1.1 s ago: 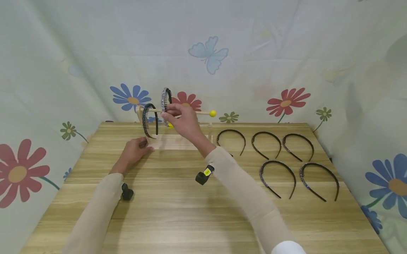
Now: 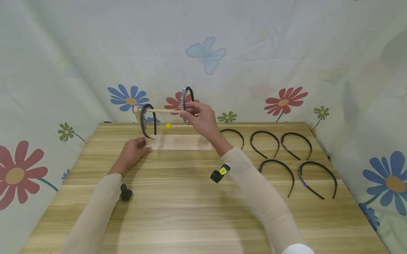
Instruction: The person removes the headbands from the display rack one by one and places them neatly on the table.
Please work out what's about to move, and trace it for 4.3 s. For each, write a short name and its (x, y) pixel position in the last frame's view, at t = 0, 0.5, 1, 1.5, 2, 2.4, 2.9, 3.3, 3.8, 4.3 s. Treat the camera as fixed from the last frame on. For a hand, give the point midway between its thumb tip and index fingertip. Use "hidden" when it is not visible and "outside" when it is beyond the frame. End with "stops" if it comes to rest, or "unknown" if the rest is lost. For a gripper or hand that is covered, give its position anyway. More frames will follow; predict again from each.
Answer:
black headband with silver rhinestones: (186, 101) (197, 101) (206, 101) (211, 107) (219, 114) (224, 125) (229, 138) (231, 147) (234, 157) (236, 165)
right hand: (179, 110) (187, 108) (195, 107) (198, 111) (204, 117) (209, 126) (213, 136) (215, 143) (215, 150) (216, 158)

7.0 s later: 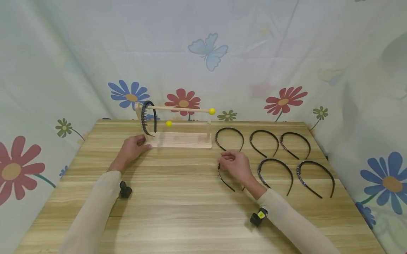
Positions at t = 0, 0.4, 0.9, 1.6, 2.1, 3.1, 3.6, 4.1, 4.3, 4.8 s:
black toothed headband: (148, 116) (148, 116) (148, 116) (148, 116) (148, 116) (147, 117) (147, 117) (149, 111) (149, 109) (153, 102)
right hand: (215, 156) (204, 143) (182, 129) (159, 118) (146, 119) (140, 122) (141, 122) (143, 118) (143, 115) (148, 111)

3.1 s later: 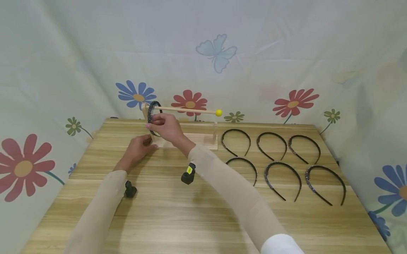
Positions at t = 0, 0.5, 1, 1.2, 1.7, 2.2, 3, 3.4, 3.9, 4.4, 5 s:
black toothed headband: (154, 117) (154, 117) (155, 112) (155, 109) (160, 102) (168, 99) (185, 98) (196, 98) (208, 100) (213, 103) (214, 110)
right hand: (147, 122) (148, 123) (150, 119) (150, 116) (155, 112) (162, 110) (177, 109) (186, 107) (196, 107) (201, 109) (199, 114)

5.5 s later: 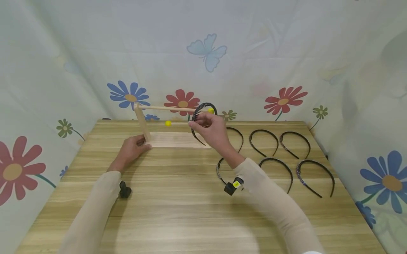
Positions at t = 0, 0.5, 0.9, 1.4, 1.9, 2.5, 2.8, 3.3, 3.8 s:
black toothed headband: (204, 121) (200, 136) (199, 145) (200, 155) (200, 163) (198, 165) (198, 166) stops
right hand: (189, 123) (185, 135) (183, 143) (183, 152) (181, 157) (178, 160) stops

